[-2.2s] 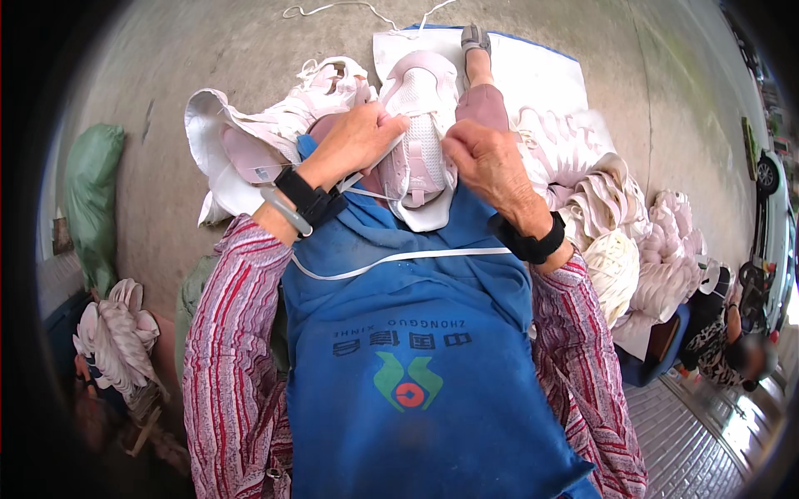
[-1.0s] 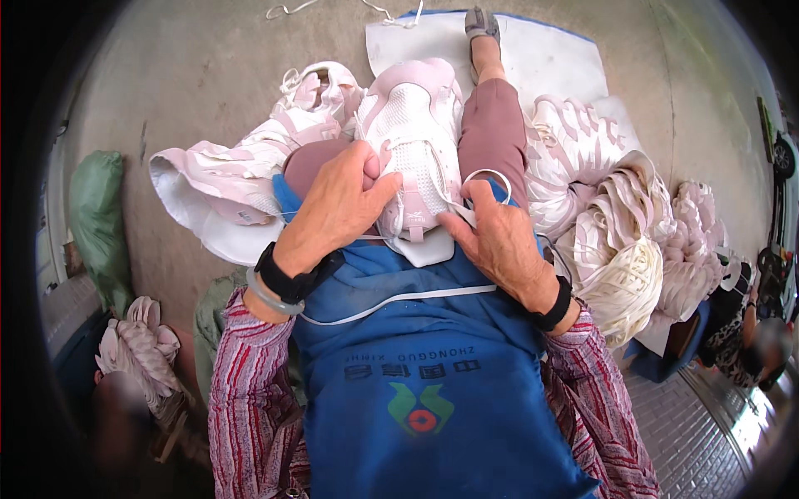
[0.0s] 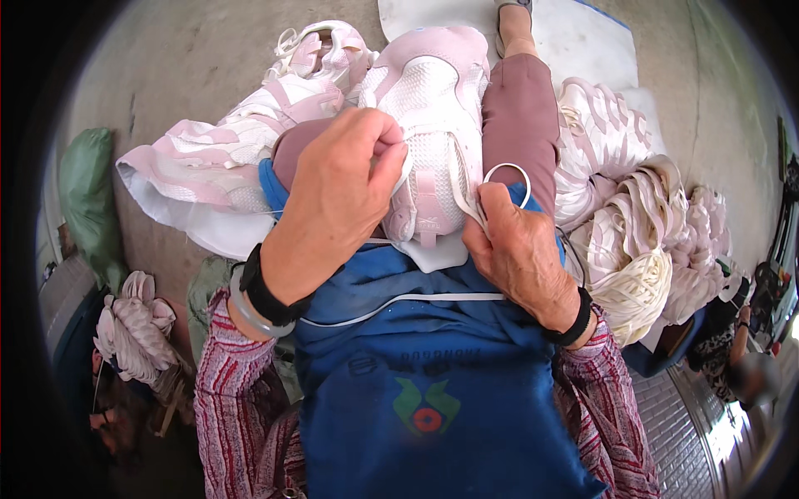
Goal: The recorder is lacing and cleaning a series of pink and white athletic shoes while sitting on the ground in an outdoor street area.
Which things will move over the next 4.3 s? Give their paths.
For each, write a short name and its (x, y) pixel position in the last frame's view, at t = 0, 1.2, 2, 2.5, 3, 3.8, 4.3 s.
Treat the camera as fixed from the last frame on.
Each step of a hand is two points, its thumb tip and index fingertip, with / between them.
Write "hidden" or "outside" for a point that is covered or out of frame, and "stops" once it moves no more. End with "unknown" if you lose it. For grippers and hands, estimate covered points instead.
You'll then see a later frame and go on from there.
pink and white shoe upper: (427, 140) (438, 157) (438, 145) (435, 148) (438, 144) (446, 180) (446, 180)
white flat shoelace: (429, 131) (449, 188) (440, 183) (433, 155) (433, 135) (446, 146) (510, 444)
left hand: (401, 149)/(389, 138) (379, 132)/(369, 134) (393, 176)/(365, 174) (380, 147)/(364, 157) (393, 117)/(373, 136) (343, 164)/(356, 134) (491, 375)/(514, 327)
right hand: (474, 219)/(483, 197) (455, 209)/(472, 190) (454, 207)/(472, 190) (452, 212)/(470, 197) (460, 206)/(476, 190) (514, 231)/(527, 232) (649, 458)/(624, 453)

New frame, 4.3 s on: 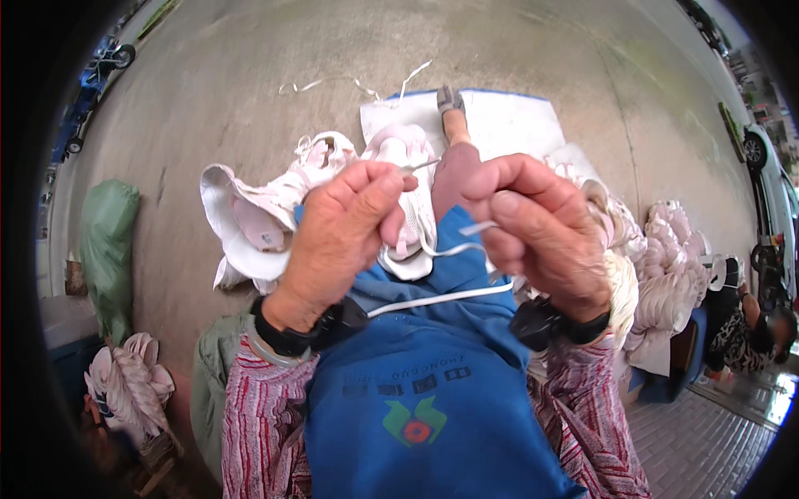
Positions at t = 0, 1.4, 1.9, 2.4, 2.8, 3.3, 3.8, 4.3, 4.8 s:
pink and white shoe upper: (404, 187) (404, 187) (404, 187) (404, 187) (396, 193) stops
white flat shoelace: (427, 243) (476, 226) (551, 266) (420, 283) (400, 282) (394, 276) (384, 278) (393, 286) (421, 282)
left hand: (394, 177)/(412, 186) (362, 169)/(387, 180) (409, 179)/(437, 201) (396, 227)/(402, 241) (394, 233)/(384, 251) (390, 226)/(381, 245) (360, 222)/(360, 256) (381, 237)/(380, 272) (401, 235)/(406, 269)
right hand: (502, 196)/(470, 189) (783, 179)/(747, 144) (734, 205)/(730, 241) (498, 222)/(497, 219) (428, 239)/(437, 233) (426, 242)/(435, 230) (429, 247)/(439, 237) (437, 251)/(444, 240) (497, 219)/(481, 231)

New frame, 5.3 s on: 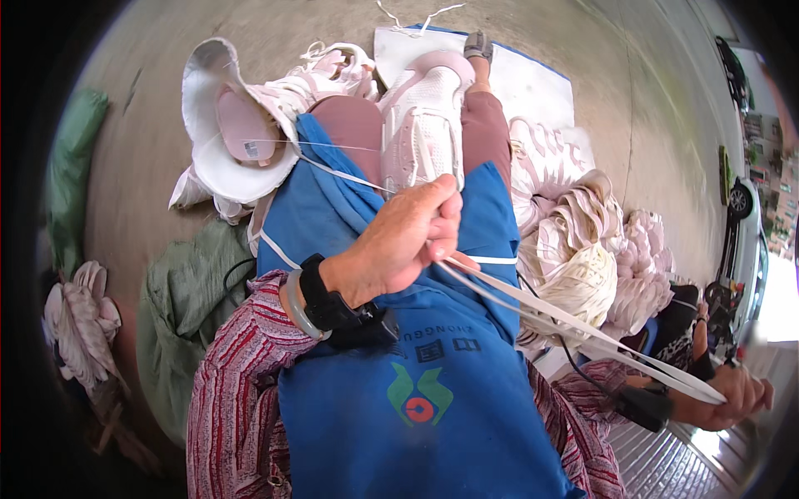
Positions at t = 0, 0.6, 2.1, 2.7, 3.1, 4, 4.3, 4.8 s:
white flat shoelace: (499, 284) (424, 206) (410, 200) (434, 119) (416, 118) (429, 124) (429, 123) (423, 122)
left hand: (448, 175)/(439, 213) (431, 206)/(407, 242) (413, 167)/(403, 184) (148, 204)/(153, 230) (87, 277)/(87, 263) (383, 117)/(376, 123) (389, 131)/(378, 141) (376, 109)/(367, 114)
right hand: (756, 396)/(751, 409) (446, 204)/(432, 185) (425, 200)/(421, 194) (541, 148)/(532, 141) (547, 150)/(543, 150) (466, 190)/(472, 185) (484, 160)/(478, 158) (473, 129)/(470, 127)

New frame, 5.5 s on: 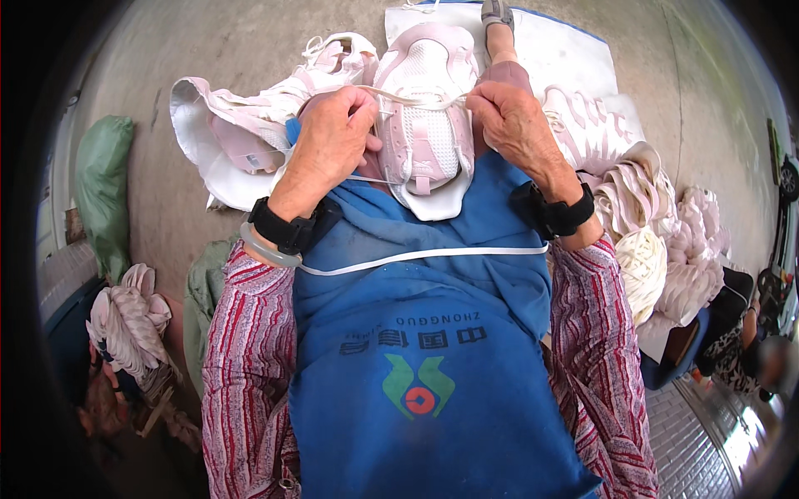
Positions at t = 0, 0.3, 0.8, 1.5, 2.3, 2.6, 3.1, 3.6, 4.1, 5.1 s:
pink and white shoe upper: (426, 115) (425, 115) (424, 116) (428, 116) (435, 112) (429, 113) (419, 113) (410, 105) (422, 91) (425, 112)
white flat shoelace: (422, 101) (422, 102) (420, 103) (428, 102) (430, 94) (424, 96) (401, 87) (377, 88) (388, 90) (423, 170)
left hand: (376, 105)/(376, 114) (378, 101)/(377, 107) (384, 103)/(378, 106) (402, 119)/(384, 92) (397, 137)/(394, 95) (383, 137)/(385, 101) (392, 140)/(383, 109) (390, 141)/(379, 111) (379, 129)/(383, 108) (433, 122)/(444, 143)
right hand: (472, 99)/(473, 106) (468, 103)/(471, 108) (466, 102)/(471, 104) (457, 111)/(472, 104) (471, 130)/(470, 105) (462, 135)/(457, 118) (449, 112)/(455, 102) (379, 173)/(378, 162) (399, 123)/(404, 117) (450, 168)/(469, 159)

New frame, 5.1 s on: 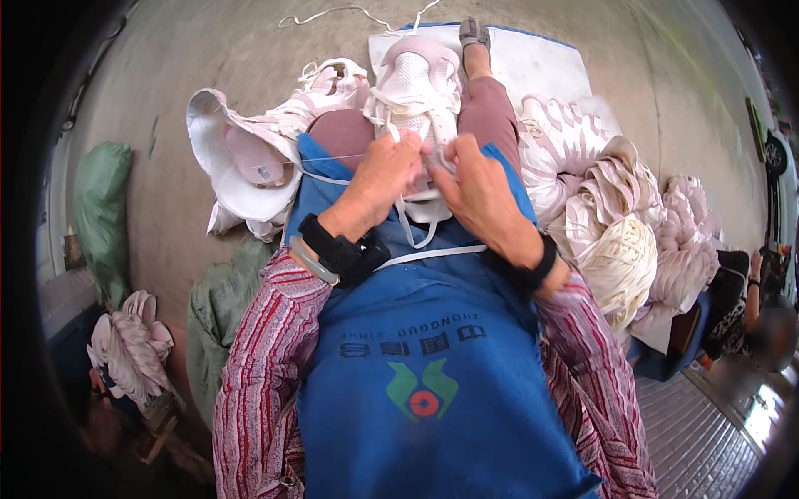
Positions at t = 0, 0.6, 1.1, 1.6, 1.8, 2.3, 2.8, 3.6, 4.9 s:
white flat shoelace: (412, 175) (434, 200) (456, 195) (395, 185) (388, 194) (394, 188) (400, 193) (408, 190) (430, 211)
left hand: (417, 131)/(427, 150) (485, 295)/(478, 295) (394, 165)/(389, 176) (411, 134)/(418, 157) (403, 154)/(405, 171) (393, 177)/(385, 203) (406, 206)/(400, 228) (425, 182)/(429, 208) (476, 307)/(468, 319)
right hand: (435, 170)/(450, 161) (431, 159)/(415, 188) (469, 217)/(455, 233) (374, 263)/(381, 259) (408, 261)/(406, 249) (419, 154)/(407, 118) (423, 144)/(414, 111) (419, 157)/(404, 130) (438, 186)/(447, 144)

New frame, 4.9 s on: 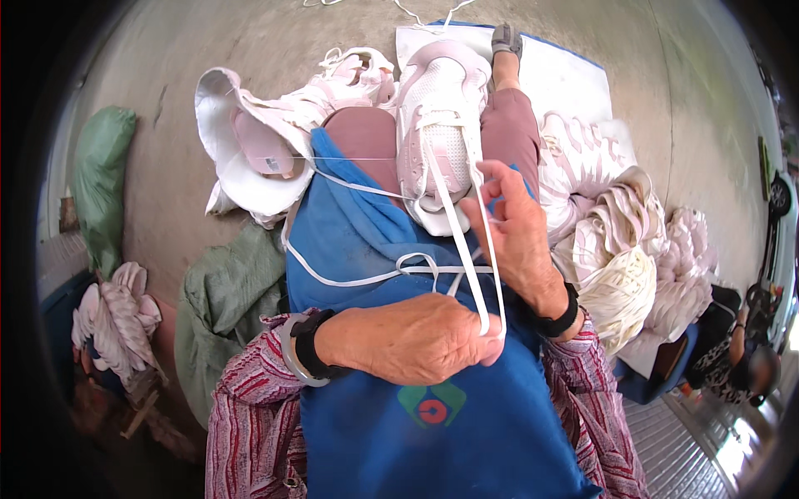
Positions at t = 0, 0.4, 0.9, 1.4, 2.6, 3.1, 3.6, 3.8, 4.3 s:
white flat shoelace: (459, 237) (464, 230) (445, 226) (442, 150) (422, 129) (433, 130) stops
left hand: (495, 343)/(482, 351) (498, 375)/(482, 378) (447, 197)/(437, 214) (399, 198)/(408, 216) (184, 214)/(187, 188) (369, 164)/(375, 168) (387, 155)/(378, 160) (390, 156)/(380, 161) (391, 137)/(382, 142)
right hand: (466, 205)/(481, 162) (437, 198)/(420, 194) (446, 206)/(446, 214) (483, 194)/(482, 204) (580, 144)/(575, 136) (496, 231)/(498, 223) (485, 154)/(484, 156) (486, 126)/(485, 127) (488, 139)/(481, 140)

